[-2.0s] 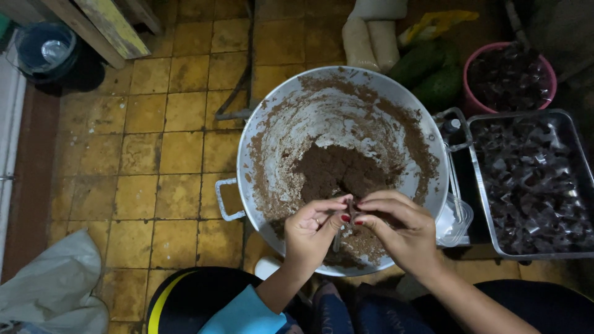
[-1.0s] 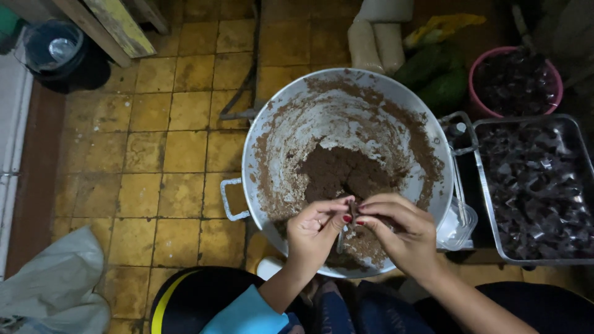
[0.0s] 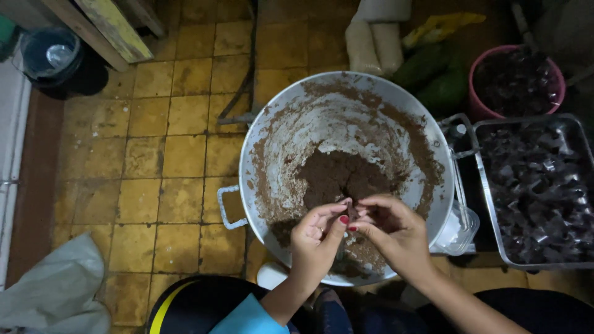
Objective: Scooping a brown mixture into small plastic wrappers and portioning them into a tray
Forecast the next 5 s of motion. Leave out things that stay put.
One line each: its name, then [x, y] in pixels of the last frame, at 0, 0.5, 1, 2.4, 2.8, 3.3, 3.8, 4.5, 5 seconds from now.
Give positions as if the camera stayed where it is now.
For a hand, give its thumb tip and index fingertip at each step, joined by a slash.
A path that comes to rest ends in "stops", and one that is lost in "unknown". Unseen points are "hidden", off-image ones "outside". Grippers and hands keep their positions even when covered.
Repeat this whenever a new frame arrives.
small filled plastic wrapper: [352, 214] [352, 213] [351, 213] [365, 216] [370, 215] [371, 215] [371, 214] [380, 212] [457, 193]
left hand: [343, 221]/[344, 208] [347, 221]/[347, 209] [346, 222]/[347, 207] [355, 222]/[357, 212] [362, 221]/[366, 213] [363, 222]/[366, 211] [362, 220]/[359, 203] [375, 218]/[372, 200] [359, 219]/[365, 200]
right hand: [359, 224]/[363, 203] [360, 223]/[361, 214] [360, 225]/[360, 207] [374, 226]/[373, 215] [380, 223]/[378, 216] [379, 225]/[379, 210] [381, 225]/[383, 210] [391, 221]/[392, 207] [470, 194]/[460, 184]

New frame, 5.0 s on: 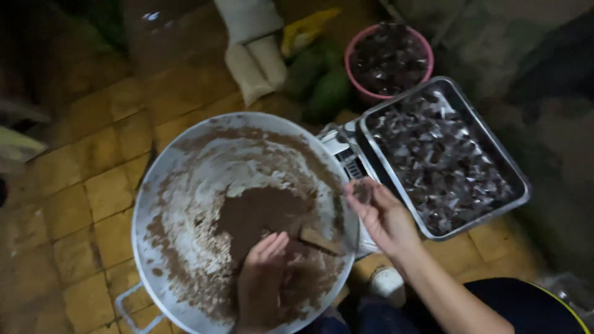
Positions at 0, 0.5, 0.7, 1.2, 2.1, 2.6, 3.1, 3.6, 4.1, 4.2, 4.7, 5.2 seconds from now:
clear plastic wrapper: hidden hidden hidden hidden [283, 273] [306, 265] [302, 244] [262, 234] [278, 239] [276, 241] [243, 249] [223, 251]
small metal spoon: hidden [277, 280] [277, 280] [277, 280] [277, 280] [277, 280] [277, 280] [277, 280] [277, 280] [277, 280] [266, 263] [261, 267]
left hand: [275, 261]/[275, 239] [266, 255]/[277, 260] [277, 259]/[281, 250] [295, 261]/[296, 250] [279, 281]/[269, 256] [292, 270]/[296, 261] [288, 253]/[292, 246] [251, 251]/[254, 242] [266, 252]/[268, 245] [265, 253]/[266, 247] [236, 261]/[230, 260] [211, 264]/[210, 250]
right hand: [373, 190]/[362, 183] [391, 175]/[385, 173] [366, 226]/[358, 218] [367, 220]/[364, 217] [303, 257]/[282, 265] [313, 254]/[334, 257] [371, 223]/[374, 209] [381, 212]/[375, 207] [367, 213]/[364, 208] [348, 226]/[347, 221] [282, 287]/[272, 281] [282, 287]/[272, 282]

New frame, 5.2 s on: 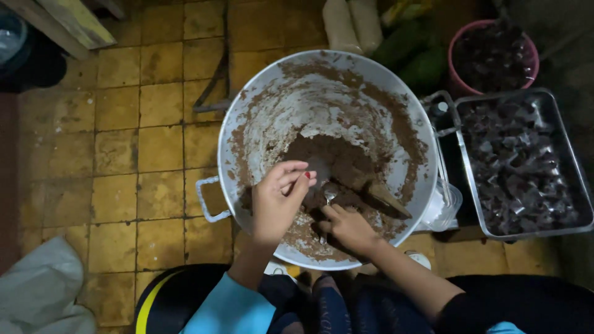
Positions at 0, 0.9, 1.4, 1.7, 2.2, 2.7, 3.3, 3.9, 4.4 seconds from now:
clear plastic wrapper: [317, 170] [319, 165] [318, 163] [311, 159] [305, 152] [321, 159] [322, 175] [323, 163] [315, 157]
small metal spoon: [329, 203] [325, 191] [323, 185] [347, 181] [359, 184] [329, 181] [325, 190] [330, 187] [363, 177]
left hand: [304, 177]/[304, 166] [303, 169]/[306, 157] [305, 167]/[306, 156] [300, 163]/[302, 153] [293, 164]/[296, 147] [304, 171]/[313, 158] [302, 174]/[315, 162] [301, 173]/[315, 159] [292, 171]/[306, 155]
right hand: [331, 232]/[322, 225] [326, 208]/[316, 192] [340, 188]/[337, 182] [367, 182]/[360, 181] [383, 182]/[371, 179] [386, 207]/[379, 196] [357, 234]/[348, 218] [362, 233]/[352, 215] [398, 194]/[388, 186]

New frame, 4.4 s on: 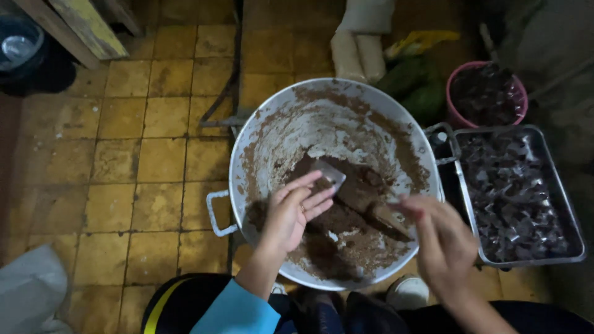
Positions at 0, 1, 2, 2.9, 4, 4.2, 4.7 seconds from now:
small metal spoon: [390, 198] [354, 199] [373, 195] [358, 192] [346, 207] [357, 202] [360, 209]
right hand: [411, 217]/[401, 208] [371, 197]/[362, 195] [398, 194]/[387, 194] [383, 227]/[378, 215] [372, 250]/[364, 235] [380, 240]/[372, 228] [386, 225]/[376, 219]

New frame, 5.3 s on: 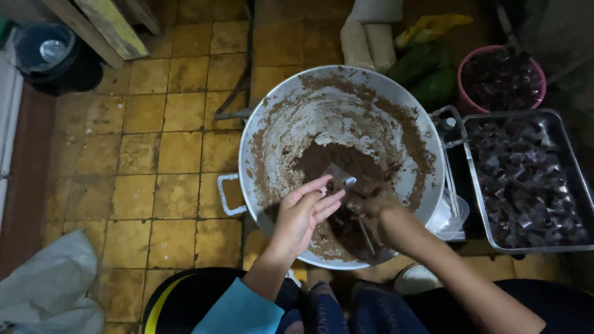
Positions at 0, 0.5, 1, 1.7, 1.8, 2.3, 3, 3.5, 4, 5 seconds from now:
clear plastic wrapper: [338, 180] [349, 193] [350, 190] [353, 206] [352, 207] [349, 207] [343, 208] [343, 204] [341, 198] [346, 200]
left hand: [318, 192]/[329, 177] [330, 203]/[340, 191] [337, 211]/[340, 190] [340, 209]/[343, 196] [341, 211]/[342, 202] [345, 212]/[332, 205] [347, 213]/[331, 173] [342, 211]/[331, 172] [329, 195]/[315, 166] [335, 198]/[317, 174]
right hand: [372, 217]/[361, 205] [369, 197]/[363, 199] [367, 189]/[361, 192] [366, 195]/[359, 203] [366, 195]/[357, 202] [359, 221]/[350, 197] [357, 218]/[344, 185] [357, 214]/[344, 181] [353, 210]/[346, 175] [363, 201]/[354, 192]

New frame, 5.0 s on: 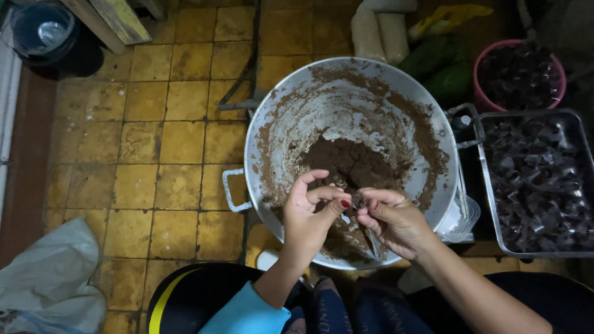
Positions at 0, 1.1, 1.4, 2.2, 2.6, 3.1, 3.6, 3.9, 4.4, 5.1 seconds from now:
clear plastic wrapper: [356, 201] [360, 213] [359, 213] [356, 209] [358, 210] [359, 215] [360, 215] [359, 215] [357, 193] [358, 199]
left hand: [346, 200]/[328, 173] [349, 204]/[326, 195] [351, 206]/[327, 203] [347, 202]/[326, 197] [346, 202]/[325, 193] [353, 209]/[346, 203] [350, 205]/[331, 199] [350, 206]/[331, 204] [360, 212]/[349, 189] [347, 209]/[347, 196]
right hand: [374, 202]/[364, 193] [368, 210]/[359, 198] [366, 210]/[359, 200] [360, 212]/[353, 195] [370, 207]/[357, 193] [365, 212]/[360, 204] [365, 218]/[359, 203] [362, 214]/[360, 208] [371, 214]/[366, 194] [366, 206]/[361, 185]

